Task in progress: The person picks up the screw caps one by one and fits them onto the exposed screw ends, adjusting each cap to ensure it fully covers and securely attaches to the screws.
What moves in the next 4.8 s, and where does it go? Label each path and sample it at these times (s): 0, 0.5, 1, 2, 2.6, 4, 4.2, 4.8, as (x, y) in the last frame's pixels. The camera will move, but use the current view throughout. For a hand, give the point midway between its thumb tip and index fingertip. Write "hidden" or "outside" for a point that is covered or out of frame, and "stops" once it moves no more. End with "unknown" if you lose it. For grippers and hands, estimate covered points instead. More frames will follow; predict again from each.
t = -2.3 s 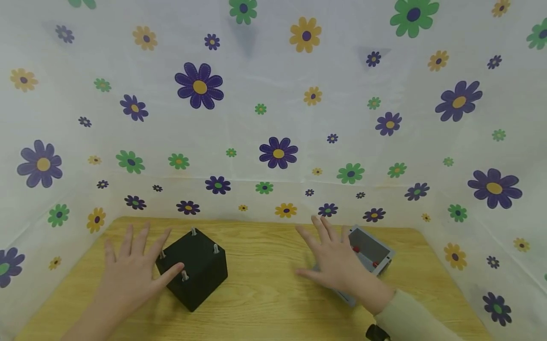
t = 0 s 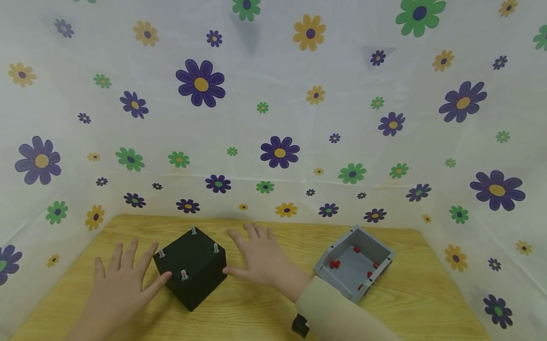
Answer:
black box with four screws: (192, 268) (192, 268) (192, 268) (194, 268) (197, 268) (211, 264) (213, 263) (218, 262)
left hand: (164, 252) (166, 253) (166, 253) (168, 253) (173, 253) (186, 243) (189, 240) (195, 236)
right hand: (220, 244) (214, 249) (211, 251) (214, 252) (218, 253) (227, 248) (228, 249) (233, 251)

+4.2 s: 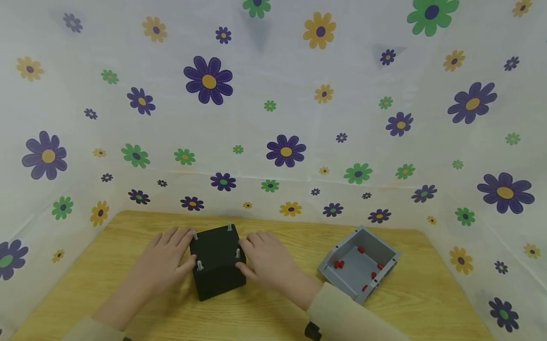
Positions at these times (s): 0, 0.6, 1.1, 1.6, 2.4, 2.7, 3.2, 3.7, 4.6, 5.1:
black box with four screws: (218, 261) (222, 261) (226, 261) (231, 263) (236, 264) stops
left hand: (194, 238) (200, 234) (205, 233) (210, 235) (217, 234) (218, 234) (218, 233) (218, 233) (229, 229) (242, 230)
right hand: (233, 247) (238, 250) (242, 252) (247, 254) (251, 258) (252, 259) (252, 259) (254, 262) (271, 263) (284, 262)

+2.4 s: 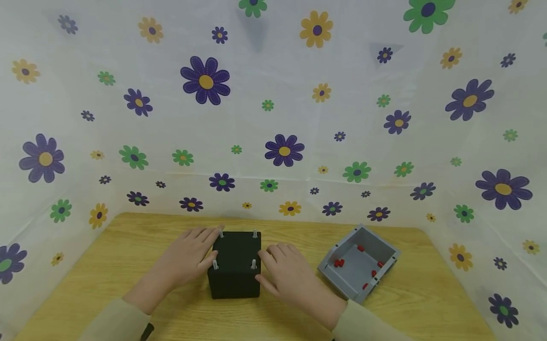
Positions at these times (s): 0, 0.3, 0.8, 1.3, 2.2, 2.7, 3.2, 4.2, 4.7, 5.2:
left hand: (216, 234) (217, 235) (217, 234) (217, 233) (229, 230) (242, 230) (253, 235) (273, 242) (283, 245) (291, 247)
right hand: (250, 258) (251, 260) (252, 259) (254, 262) (270, 262) (283, 261) (296, 260) (321, 257) (334, 258) (348, 258)

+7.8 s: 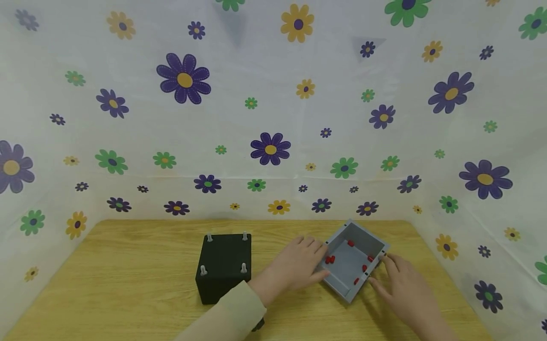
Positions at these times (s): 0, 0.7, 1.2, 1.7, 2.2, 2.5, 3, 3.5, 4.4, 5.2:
gray plastic bin of red screw caps: (350, 260) (348, 261) (346, 261) (342, 262) (339, 262) (337, 262) (330, 263) (324, 264) (313, 264) (305, 265)
left hand: (316, 253) (315, 256) (313, 259) (310, 262) (306, 265) (305, 267) (300, 270) (295, 273) (285, 278) (278, 284)
right hand: (359, 262) (355, 263) (352, 262) (349, 261) (346, 259) (345, 259) (340, 257) (335, 256) (324, 255) unknown

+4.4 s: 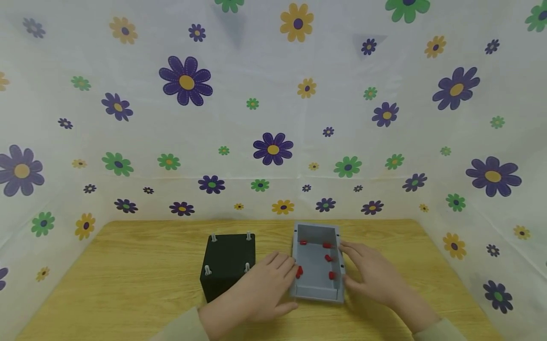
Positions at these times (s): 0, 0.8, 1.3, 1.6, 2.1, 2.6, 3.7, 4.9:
gray plastic bin of red screw caps: (317, 263) (309, 265) stops
left hand: (289, 277) (282, 284) (278, 285) (278, 285) (276, 280) (273, 269) (249, 245) (214, 229)

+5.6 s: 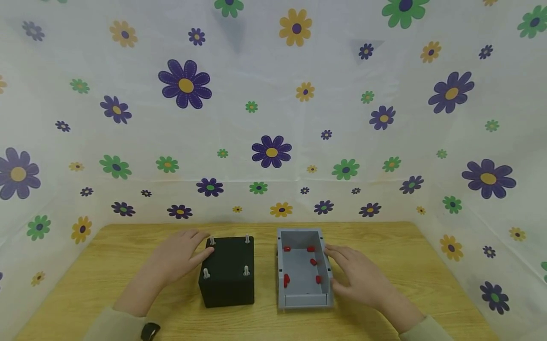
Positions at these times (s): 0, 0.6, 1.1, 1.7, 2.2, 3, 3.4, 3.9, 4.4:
right hand: (315, 257) (315, 258) (315, 258) (315, 257) (315, 258) (313, 257) (307, 257) (299, 259) (290, 262)

